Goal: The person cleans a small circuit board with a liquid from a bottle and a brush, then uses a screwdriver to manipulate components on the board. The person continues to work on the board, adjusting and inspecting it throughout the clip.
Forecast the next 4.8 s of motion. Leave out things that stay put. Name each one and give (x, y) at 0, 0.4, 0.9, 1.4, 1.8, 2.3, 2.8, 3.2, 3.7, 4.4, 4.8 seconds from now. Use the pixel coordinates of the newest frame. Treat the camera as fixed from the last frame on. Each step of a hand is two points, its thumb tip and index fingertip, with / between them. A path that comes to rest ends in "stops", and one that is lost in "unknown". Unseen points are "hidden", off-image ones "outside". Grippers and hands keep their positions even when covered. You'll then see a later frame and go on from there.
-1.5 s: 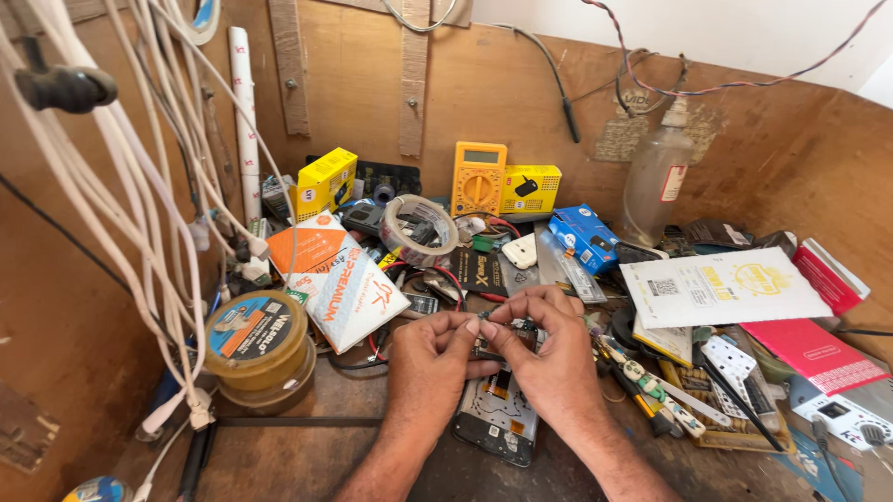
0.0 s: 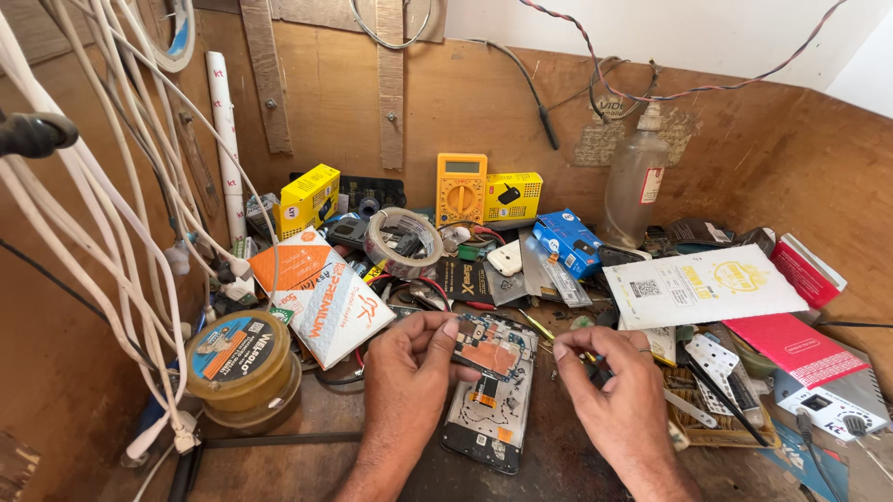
small circuit board with copper shield: (488, 349) (517, 342) (540, 341) (511, 354) (499, 351) (508, 338) (539, 310) (561, 311) (533, 346) (509, 398) (509, 398)
opened smartphone chassis: (491, 404) (491, 404) (493, 397) (478, 417) (478, 417) (494, 389) (503, 392) (486, 403) (453, 347) (464, 352) (465, 351)
thin screwdriver with gold shaft: (565, 346) (556, 362) stops
left hand: (450, 324)/(459, 328) (489, 337)/(488, 323) (505, 466)/(444, 351) (483, 487)/(428, 378) (482, 484)/(427, 375) (510, 416)/(450, 344) (527, 443)/(445, 354) (486, 396)/(467, 368) (442, 324)/(440, 298) (451, 331)/(445, 295) (449, 332)/(443, 296)
right hand: (560, 352)/(565, 347) (530, 361)/(527, 353) (559, 343)/(552, 333) (534, 351)/(529, 341) (520, 346)/(514, 335) (529, 335)/(526, 324) (557, 314)/(557, 304) (577, 315)/(577, 306) (556, 342)/(549, 336) (499, 318)/(513, 333) (505, 291)/(501, 282)

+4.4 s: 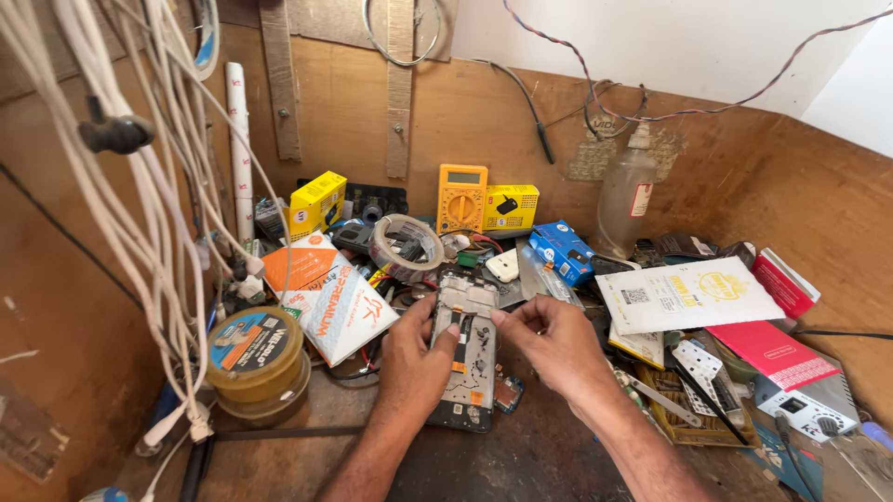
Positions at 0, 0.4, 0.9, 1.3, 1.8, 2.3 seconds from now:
left hand: (455, 329)/(449, 297) (453, 331)/(447, 297) (456, 329)/(459, 298) (461, 329)/(462, 301) (463, 332)/(468, 305) (469, 337)/(477, 315)
right hand: (500, 319)/(512, 333) (505, 293)/(502, 285) (514, 315)/(512, 304) (517, 301)/(513, 295) (513, 326)/(513, 313) (522, 327)/(521, 316)

